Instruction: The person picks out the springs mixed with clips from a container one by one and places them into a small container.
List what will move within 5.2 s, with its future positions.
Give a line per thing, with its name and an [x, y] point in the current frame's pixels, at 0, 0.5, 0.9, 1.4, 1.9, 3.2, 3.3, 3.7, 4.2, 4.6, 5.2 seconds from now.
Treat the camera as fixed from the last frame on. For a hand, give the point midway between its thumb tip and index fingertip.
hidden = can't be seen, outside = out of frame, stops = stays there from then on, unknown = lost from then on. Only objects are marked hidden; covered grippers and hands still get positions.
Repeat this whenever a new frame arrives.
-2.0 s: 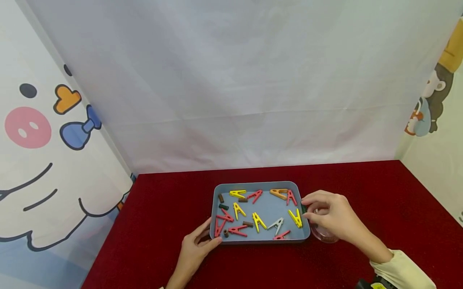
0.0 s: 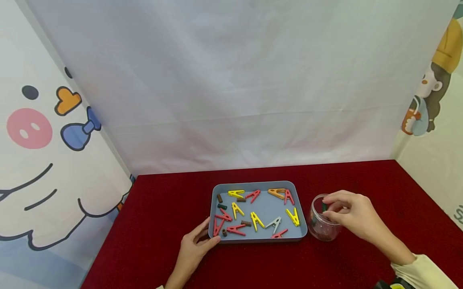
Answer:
right hand: [315, 204] [319, 203] [315, 202] [303, 198] [291, 198] [269, 204] [268, 204] [265, 205] [259, 207] [255, 209] [250, 211]

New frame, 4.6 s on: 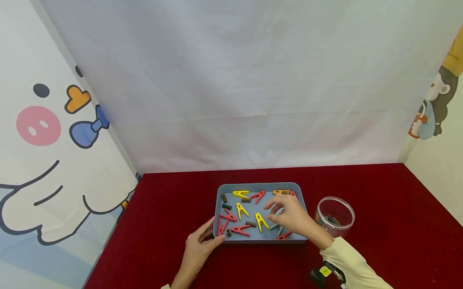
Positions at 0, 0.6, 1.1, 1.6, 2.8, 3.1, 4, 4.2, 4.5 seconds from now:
right hand: [260, 210] [255, 212] [251, 213] [246, 215] [244, 216] [245, 218] stops

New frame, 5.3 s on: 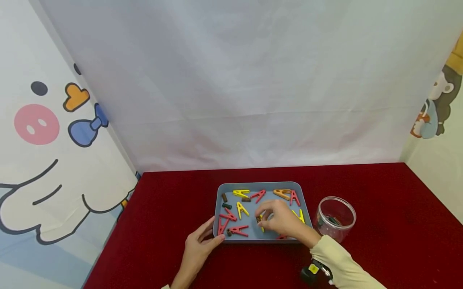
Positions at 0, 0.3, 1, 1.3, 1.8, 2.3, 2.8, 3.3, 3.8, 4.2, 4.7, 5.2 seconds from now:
brown coil spring: [258, 219] [261, 219] [265, 218] [266, 218] [268, 217] [271, 216] [275, 214] [279, 213] [284, 212] [286, 212] [290, 212] [294, 211]
right hand: [252, 217] [254, 216] [258, 215] [260, 215] [261, 214] [264, 213] [267, 212] [272, 211] [277, 210] [278, 210] [281, 210] [286, 210]

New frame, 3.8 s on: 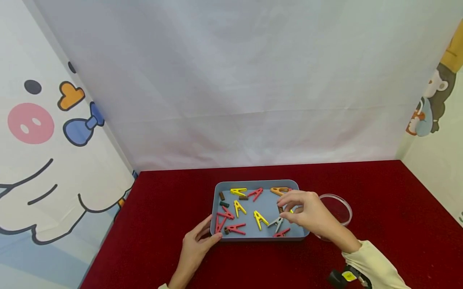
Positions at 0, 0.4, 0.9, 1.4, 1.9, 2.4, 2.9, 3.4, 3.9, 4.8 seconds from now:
brown coil spring: [281, 210] [283, 209] [286, 209] [291, 209] [296, 209] [303, 208] [311, 207] [319, 206] [325, 206] hidden
right hand: [274, 208] [275, 208] [278, 208] [282, 207] [288, 207] [294, 205] [301, 204] [309, 203] [314, 203] [316, 203]

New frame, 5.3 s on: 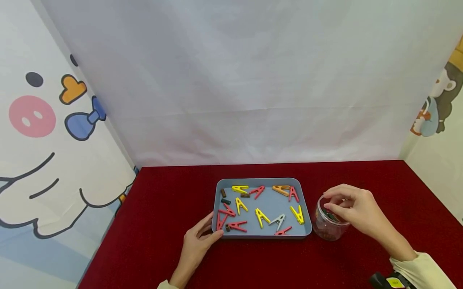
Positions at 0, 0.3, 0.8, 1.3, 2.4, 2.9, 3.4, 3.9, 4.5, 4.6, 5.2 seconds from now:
right hand: [315, 198] [310, 199] [300, 201] [289, 202] [259, 208] [248, 212] [241, 215] [235, 218] [228, 222] [228, 221] [222, 222]

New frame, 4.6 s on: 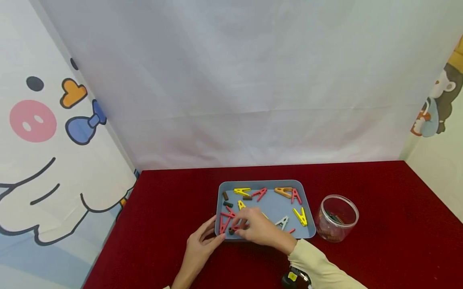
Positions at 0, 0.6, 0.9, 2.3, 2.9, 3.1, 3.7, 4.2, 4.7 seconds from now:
brown coil spring: [231, 231] [231, 231] [229, 232] [236, 231] [239, 230] [241, 230] [248, 228] [253, 228] [258, 226]
right hand: [231, 224] [226, 225] [225, 225] [231, 225] [236, 225] [238, 225] [246, 224] [252, 224] [256, 222]

